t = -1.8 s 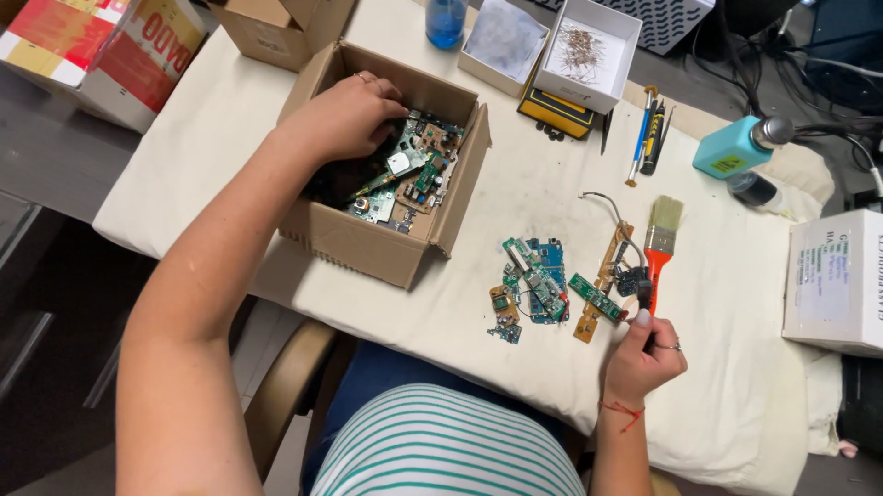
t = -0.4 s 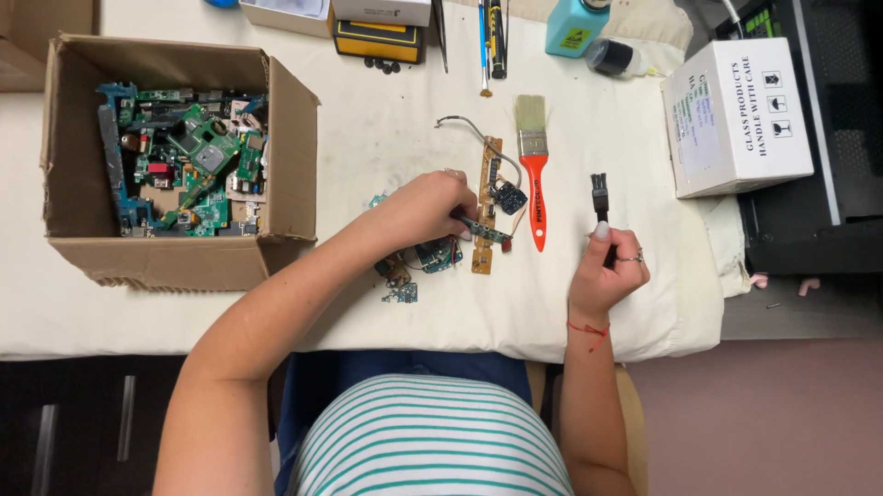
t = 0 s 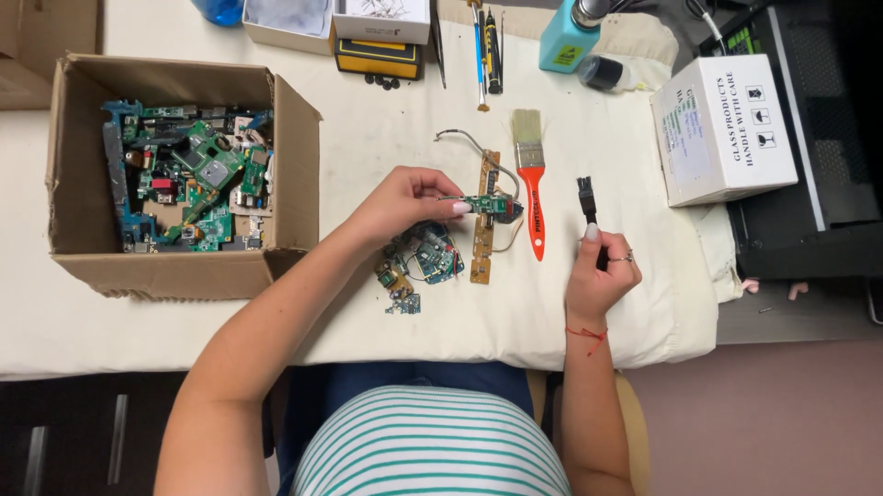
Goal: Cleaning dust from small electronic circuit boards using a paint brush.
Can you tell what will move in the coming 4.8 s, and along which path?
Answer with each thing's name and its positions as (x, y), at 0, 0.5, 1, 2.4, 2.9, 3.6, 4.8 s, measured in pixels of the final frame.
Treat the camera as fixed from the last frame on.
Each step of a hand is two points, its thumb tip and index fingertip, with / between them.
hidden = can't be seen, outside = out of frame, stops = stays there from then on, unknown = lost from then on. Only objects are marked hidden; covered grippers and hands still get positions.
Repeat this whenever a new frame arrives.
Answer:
narrow green circuit board: (487, 205) (439, 179) (421, 169) (415, 166) (423, 172) (427, 162) (442, 167)
small black brush: (590, 215) (583, 211) (444, 210) (434, 202) (432, 189) (446, 188) (473, 223)
left hand: (463, 212)/(465, 200) (434, 185)/(451, 157) (389, 151)/(434, 134) (388, 151)/(428, 130) (402, 161)/(436, 142) (416, 168)/(444, 146) (435, 188)/(445, 157)
right hand: (598, 225)/(585, 244) (584, 222)/(581, 233) (468, 245)/(451, 215) (452, 237)/(438, 205) (448, 228)/(434, 194) (465, 229)/(452, 195) (485, 257)/(480, 226)

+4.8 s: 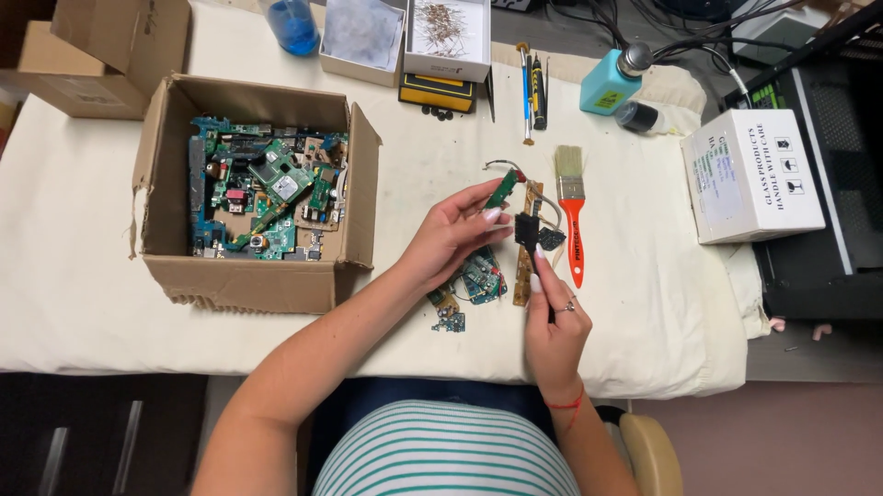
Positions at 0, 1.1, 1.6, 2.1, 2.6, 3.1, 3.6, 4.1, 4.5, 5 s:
narrow green circuit board: (501, 194) (520, 215) (520, 221) (520, 219) (523, 218) (525, 220) (529, 220) (526, 220) (518, 208) (499, 194)
small black brush: (531, 248) (537, 235) (560, 219) (564, 216) (565, 221) (523, 256) (524, 256) (543, 245) (539, 242) (520, 273)
left hand: (495, 213)/(501, 185) (509, 250)/(523, 201) (509, 253)/(527, 207) (508, 250)/(526, 205) (508, 249)/(525, 204) (504, 267)/(525, 208) (501, 269)/(526, 211) (518, 246)/(527, 205) (511, 241)/(515, 198) (498, 221)/(496, 178)
right hand: (541, 281)/(539, 251) (557, 272)/(546, 244) (575, 258)/(565, 227) (578, 256)/(568, 224) (574, 262)/(569, 231) (537, 293)/(525, 263) (544, 291)/(529, 262) (555, 276)/(546, 246) (548, 272)/(545, 245) (530, 306)/(528, 280)

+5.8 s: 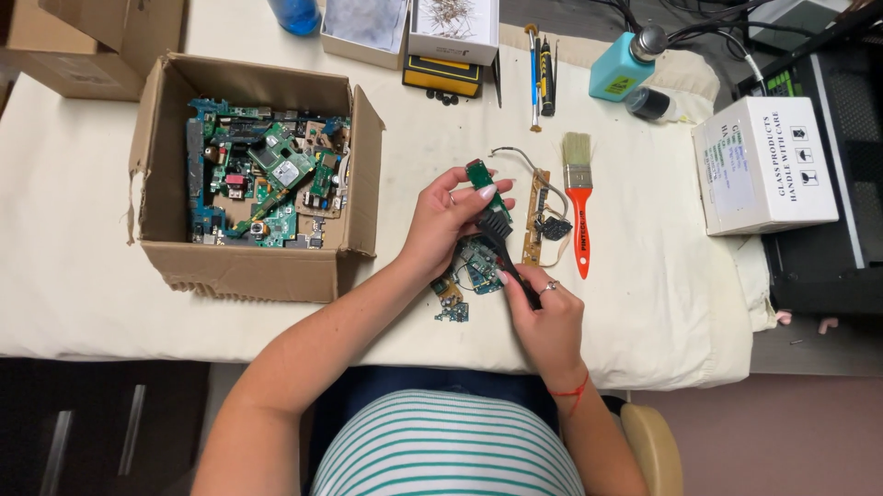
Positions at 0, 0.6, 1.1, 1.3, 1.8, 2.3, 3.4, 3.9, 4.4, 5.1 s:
narrow green circuit board: (487, 192) (464, 196) (483, 212) (480, 211) (477, 208) (479, 207) (478, 200) (484, 190) stops
small black brush: (506, 258) (516, 263) (494, 240) (500, 229) (501, 233) (508, 229) (643, 211) (643, 216) (612, 205) (518, 217)
left hand: (493, 189)/(493, 173) (469, 163)/(503, 177) (478, 174)/(527, 201) (477, 172)/(525, 198) (475, 173)/(516, 198) (472, 169)/(516, 192) (479, 179)/(503, 179) (483, 191)/(491, 158) (483, 190)/(483, 172) (487, 194)/(484, 175)
right hand: (504, 275)/(513, 268) (524, 288)/(529, 259) (514, 274)/(498, 245) (520, 264)/(506, 235) (521, 267)/(503, 237) (527, 265)/(513, 236) (629, 228)/(643, 215) (632, 236)/(654, 234) (616, 241)/(619, 234) (533, 249)/(527, 248)

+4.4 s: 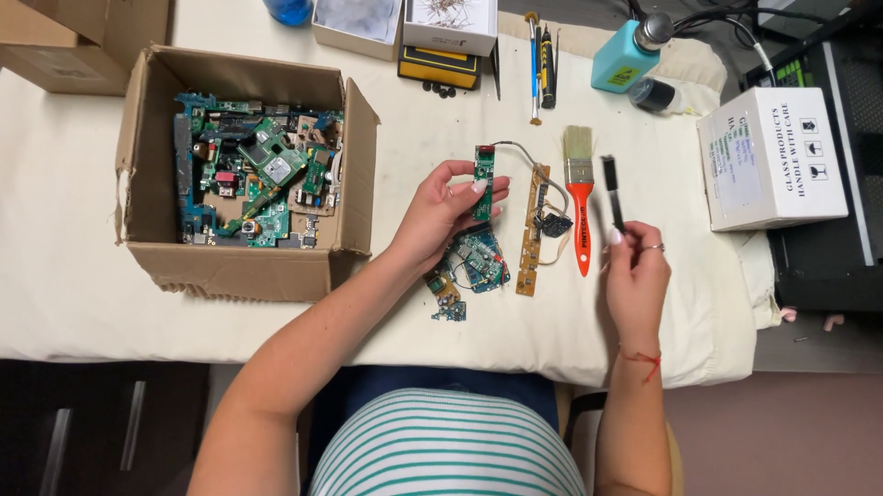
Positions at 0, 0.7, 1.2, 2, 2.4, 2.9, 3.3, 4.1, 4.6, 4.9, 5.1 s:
narrow green circuit board: (483, 183) (478, 184) (469, 171) (467, 176) (475, 180) stops
small black brush: (615, 201) (518, 214) (524, 230) (515, 192) (519, 204) (514, 210) (505, 223) (511, 189) (508, 196) (502, 225) (510, 199)
left hand: (483, 186)/(483, 167) (487, 190)/(484, 170) (477, 180)/(475, 155) (475, 180)/(462, 166) (480, 182)/(472, 166) (476, 182)/(471, 168) (473, 181)/(466, 167) (475, 184)/(467, 170) (478, 187)/(472, 171) stops
right hand: (619, 238)/(622, 230) (534, 247)/(528, 246) (536, 258)/(532, 258) (527, 241)/(521, 206) (526, 252)/(519, 217) (516, 256)/(514, 224) (507, 262)/(504, 230) (514, 235)/(513, 201) (511, 241)/(509, 208) (504, 266)/(502, 234) (512, 246)/(509, 212)

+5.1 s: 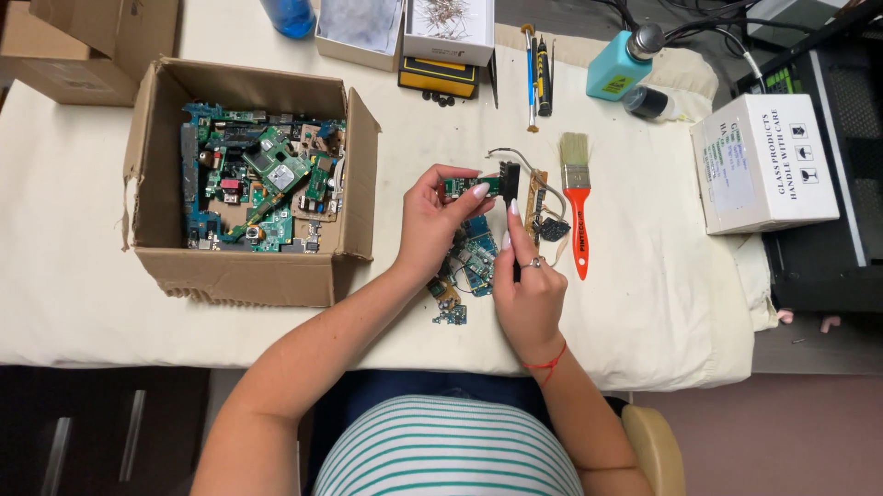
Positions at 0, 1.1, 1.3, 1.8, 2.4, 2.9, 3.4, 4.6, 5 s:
narrow green circuit board: (476, 186) (487, 200) (480, 190) (479, 186) (479, 188) (483, 190) (481, 185) (492, 181) (489, 179)
small black brush: (510, 203) (519, 204) (503, 223) (500, 229) (499, 232) (495, 225) (498, 233) (474, 222) (516, 198)
left hand: (481, 189)/(475, 176) (491, 203)/(486, 189) (487, 191)/(480, 176) (482, 187)/(475, 173) (483, 189)/(476, 176) (484, 192)/(479, 178) (483, 185)/(479, 172) (457, 167)/(488, 165) (448, 165)/(483, 161)
right hand: (513, 248)/(510, 216) (520, 251)/(521, 220) (506, 265)/(506, 234) (502, 267)/(499, 234) (505, 269)/(503, 237) (505, 261)/(502, 230) (509, 270)/(505, 241) (480, 256)/(478, 229) (523, 241)/(526, 212)

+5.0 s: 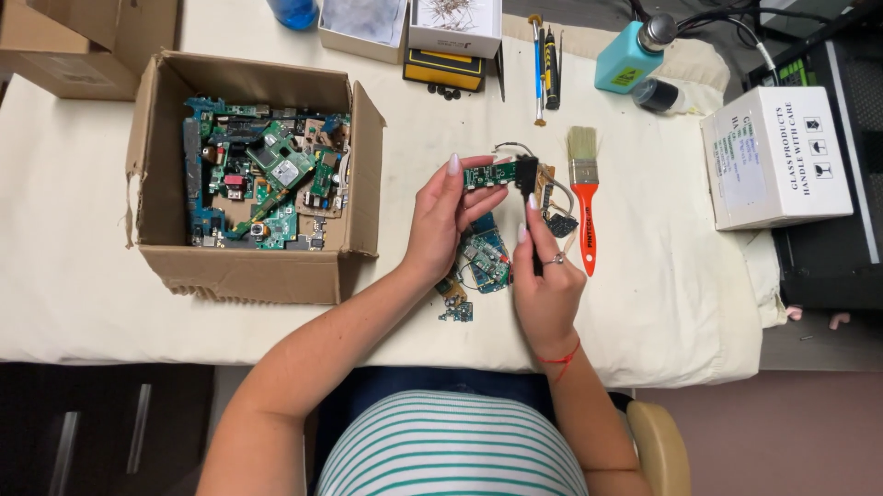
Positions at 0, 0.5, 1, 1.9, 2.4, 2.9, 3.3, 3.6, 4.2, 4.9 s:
narrow green circuit board: (495, 175) (496, 175) (492, 174) (487, 169) (487, 168) (477, 158) (480, 159) (479, 162) (483, 170) (484, 172)
small black brush: (528, 197) (501, 210) (624, 213) (651, 216) (651, 216) (651, 216) hidden hidden hidden hidden
orange-handled paint brush: (585, 194) (585, 194) (585, 194) (583, 195) (623, 176) (672, 154) (671, 143) (609, 174) (608, 177) (601, 175)
left hand: (453, 161)/(489, 157) (453, 159)/(488, 156) (447, 156)/(488, 158) (445, 155)/(483, 151) (450, 155)/(478, 149) (441, 147)/(469, 142) (458, 154)/(472, 139) (463, 161)/(473, 143) (470, 166)/(482, 152) (471, 167)/(483, 153)
right hand: (529, 238)/(532, 209) (503, 245)/(503, 214) (612, 238)/(624, 214) (585, 236)/(599, 226) (618, 218)/(617, 215) (716, 160)/(678, 197) (704, 153)/(682, 143) (620, 173)/(605, 159) (615, 182)/(597, 168) (610, 179)/(593, 168)

